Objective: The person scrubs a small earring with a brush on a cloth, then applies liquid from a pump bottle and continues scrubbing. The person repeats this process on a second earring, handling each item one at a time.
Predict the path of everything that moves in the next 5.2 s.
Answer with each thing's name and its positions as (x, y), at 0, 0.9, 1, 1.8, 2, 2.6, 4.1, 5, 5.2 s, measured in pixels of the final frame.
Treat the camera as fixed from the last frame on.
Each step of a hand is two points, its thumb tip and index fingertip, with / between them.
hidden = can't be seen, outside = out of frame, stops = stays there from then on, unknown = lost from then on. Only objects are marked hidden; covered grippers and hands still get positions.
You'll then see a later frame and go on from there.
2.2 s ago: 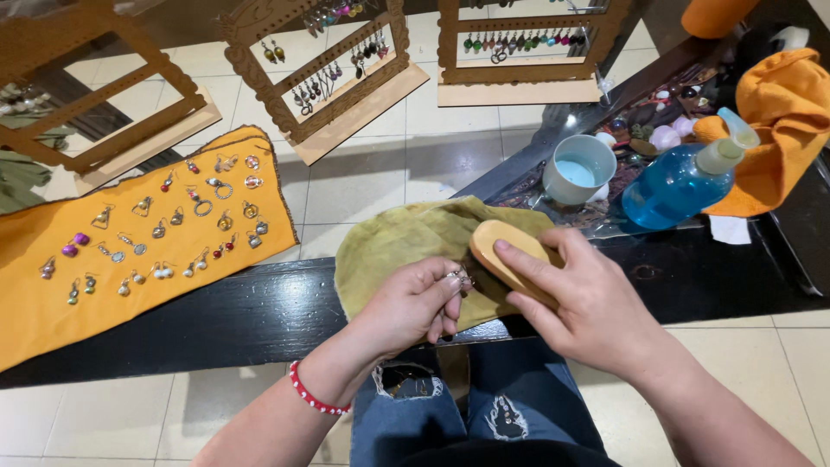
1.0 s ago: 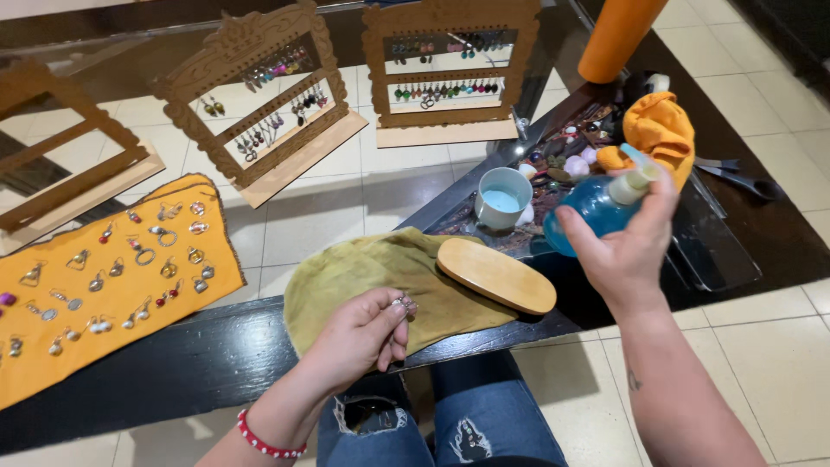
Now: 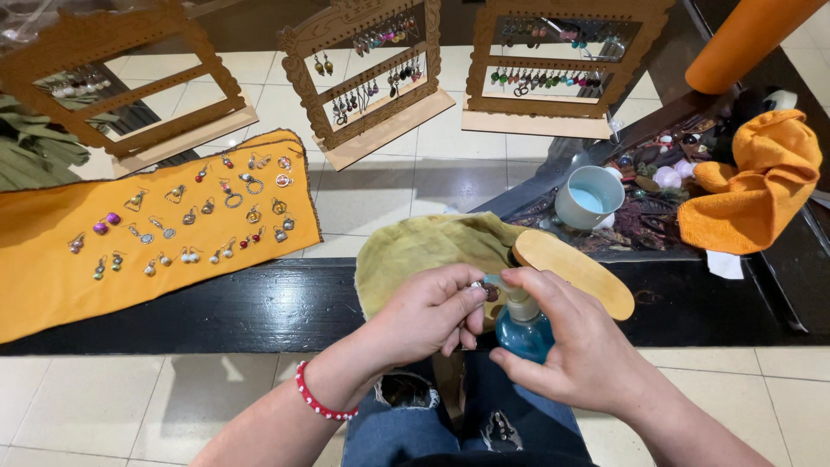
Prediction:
blue pump bottle: (524, 327) (536, 326) (537, 326) (546, 326) (567, 325) (539, 324) (542, 325) (567, 316) (679, 247)
small silver earring: (484, 289) (487, 283) (485, 279) (486, 278) (490, 278) (492, 280) (492, 278) (492, 279) (482, 271)
left hand: (484, 292)/(490, 302) (486, 285)/(495, 292) (484, 283)/(491, 291) (485, 283)/(492, 291) (489, 282)/(497, 287) (493, 280)/(495, 293) (491, 280)/(496, 288) (490, 281)/(495, 288) (480, 274)/(488, 279)
right hand: (496, 356)/(504, 277) (506, 357)/(519, 273) (507, 356)/(519, 273) (517, 359)/(538, 263) (532, 356)/(557, 267) (507, 352)/(517, 273) (510, 355)/(524, 262) (533, 348)/(573, 244) (627, 251)/(754, 175)

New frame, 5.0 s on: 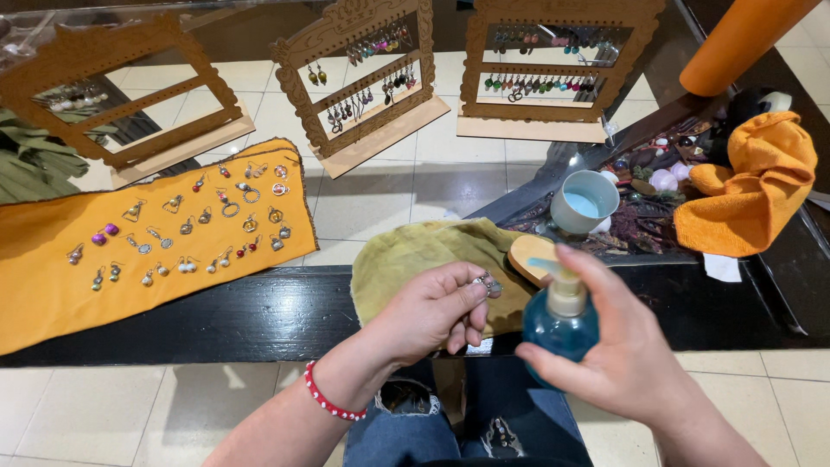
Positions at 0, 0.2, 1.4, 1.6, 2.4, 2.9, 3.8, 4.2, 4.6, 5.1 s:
oval wooden brush: (532, 256) (532, 256) (511, 280) (524, 289) (524, 279) (534, 285) (527, 290) (534, 283) (536, 273) (526, 281)
blue pump bottle: (562, 323) (673, 253) (667, 236) stops
small silver earring: (488, 285) (478, 277) (470, 280) (469, 281) (473, 281) (475, 280) (475, 289) stops
left hand: (485, 288)/(491, 295) (476, 281)/(484, 286) (479, 299)/(481, 308) (474, 289)/(476, 298) (493, 299)/(491, 315) (477, 286)/(478, 300) (484, 295)/(487, 303) (478, 295)/(486, 305) (474, 295)/(482, 305) (473, 294)/(479, 303)
right hand: (528, 355)/(567, 250) (622, 257)/(745, 180) (517, 317)/(507, 274) (528, 325)/(518, 283) (525, 311)/(517, 271) (539, 320)/(528, 278) (531, 327)/(520, 285) (536, 316)/(525, 276) (539, 310)/(531, 268) (530, 314)/(518, 274)

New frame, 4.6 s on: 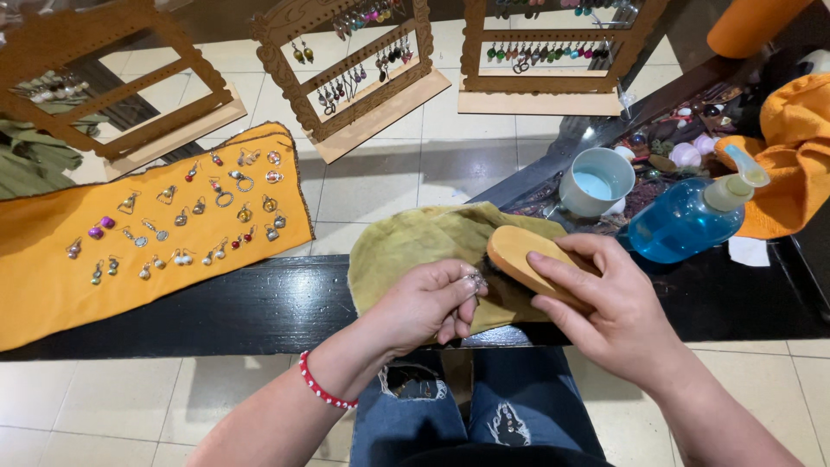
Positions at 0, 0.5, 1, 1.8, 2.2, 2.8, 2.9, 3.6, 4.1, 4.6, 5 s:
oval wooden brush: (538, 263) (528, 272) (522, 278) (534, 273) (530, 266) (532, 267) (519, 277) (518, 274) (511, 275) (519, 282) (518, 284)
small silver earring: (476, 280) (471, 278) (470, 278) (470, 278) (473, 285) (474, 283) (474, 284) (472, 288) (470, 292) stops
left hand: (475, 284)/(483, 294) (474, 283)/(480, 293) (470, 279)/(471, 293) (471, 285)/(475, 291) (471, 287)/(478, 302) (473, 286)/(480, 299) (474, 285)/(473, 298) (473, 289)/(469, 314) (473, 295)/(473, 308) stops
right hand: (542, 301)/(534, 257) (533, 306)/(520, 264) (527, 319)/(515, 275) (539, 305)/(528, 264) (537, 300)/(526, 261) (534, 297)/(523, 260) (527, 315)/(510, 275) (527, 304)/(507, 266) (519, 307)/(502, 272) (528, 316)/(506, 281) (530, 319)/(506, 282)

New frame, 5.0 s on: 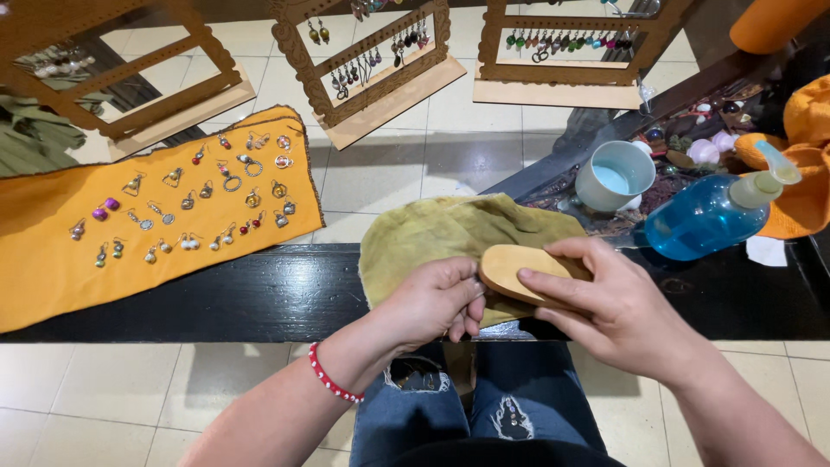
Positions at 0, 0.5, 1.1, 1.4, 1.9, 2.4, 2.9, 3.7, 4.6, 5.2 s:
oval wooden brush: (534, 276) (530, 282) (539, 291) (514, 272) (519, 262) (513, 271) (515, 274) (535, 292) (541, 292) (522, 283)
right hand: (544, 312)/(522, 274) (534, 319)/(522, 280) (542, 327)/(535, 285) (514, 304)/(507, 264) (517, 294)/(515, 252) (510, 304)/(509, 263) (515, 306)/(512, 265) (534, 330)/(529, 287) (541, 329)/(537, 288) (521, 319)/(518, 278)

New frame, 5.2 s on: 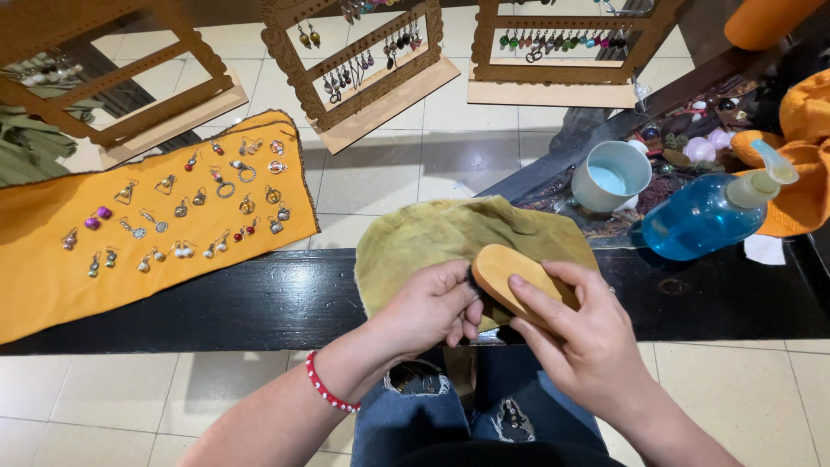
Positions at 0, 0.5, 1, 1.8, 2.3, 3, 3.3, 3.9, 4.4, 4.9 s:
right hand: (519, 322)/(516, 281) (521, 320)/(517, 277) (510, 316)/(507, 274) (534, 325)/(531, 284) (526, 309)/(523, 270) (540, 326)/(533, 285) (534, 331)/(523, 289) (537, 319)/(529, 279) (523, 312)/(515, 274) (527, 324)/(516, 287)

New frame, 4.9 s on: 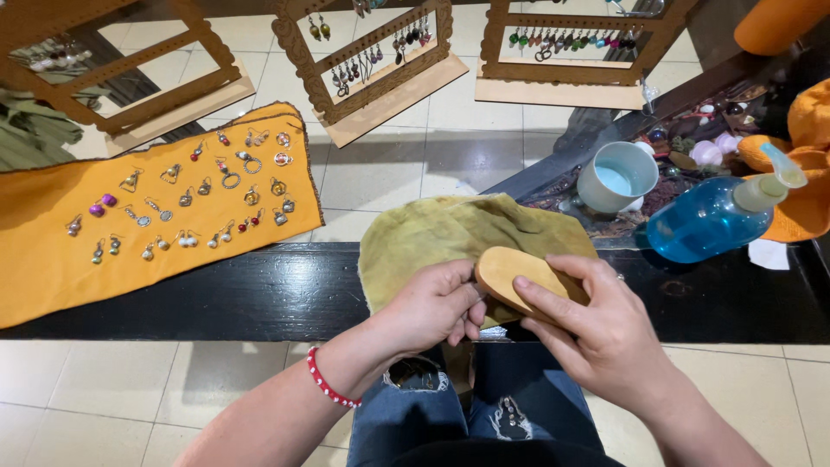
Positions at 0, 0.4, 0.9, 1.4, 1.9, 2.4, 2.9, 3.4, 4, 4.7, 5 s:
oval wooden brush: (525, 285) (568, 279) (534, 279) (527, 284) (546, 282) (526, 276) (546, 286) (541, 273) (538, 278) (546, 258) (543, 262)
right hand: (529, 321)/(519, 284) (571, 317)/(569, 275) (538, 313)/(528, 276) (528, 319)/(518, 283) (550, 321)/(538, 282) (532, 310)/(518, 275) (556, 322)/(535, 287) (545, 311)/(533, 269) (542, 313)/(532, 273) (548, 290)/(542, 252) (545, 294)/(537, 255)

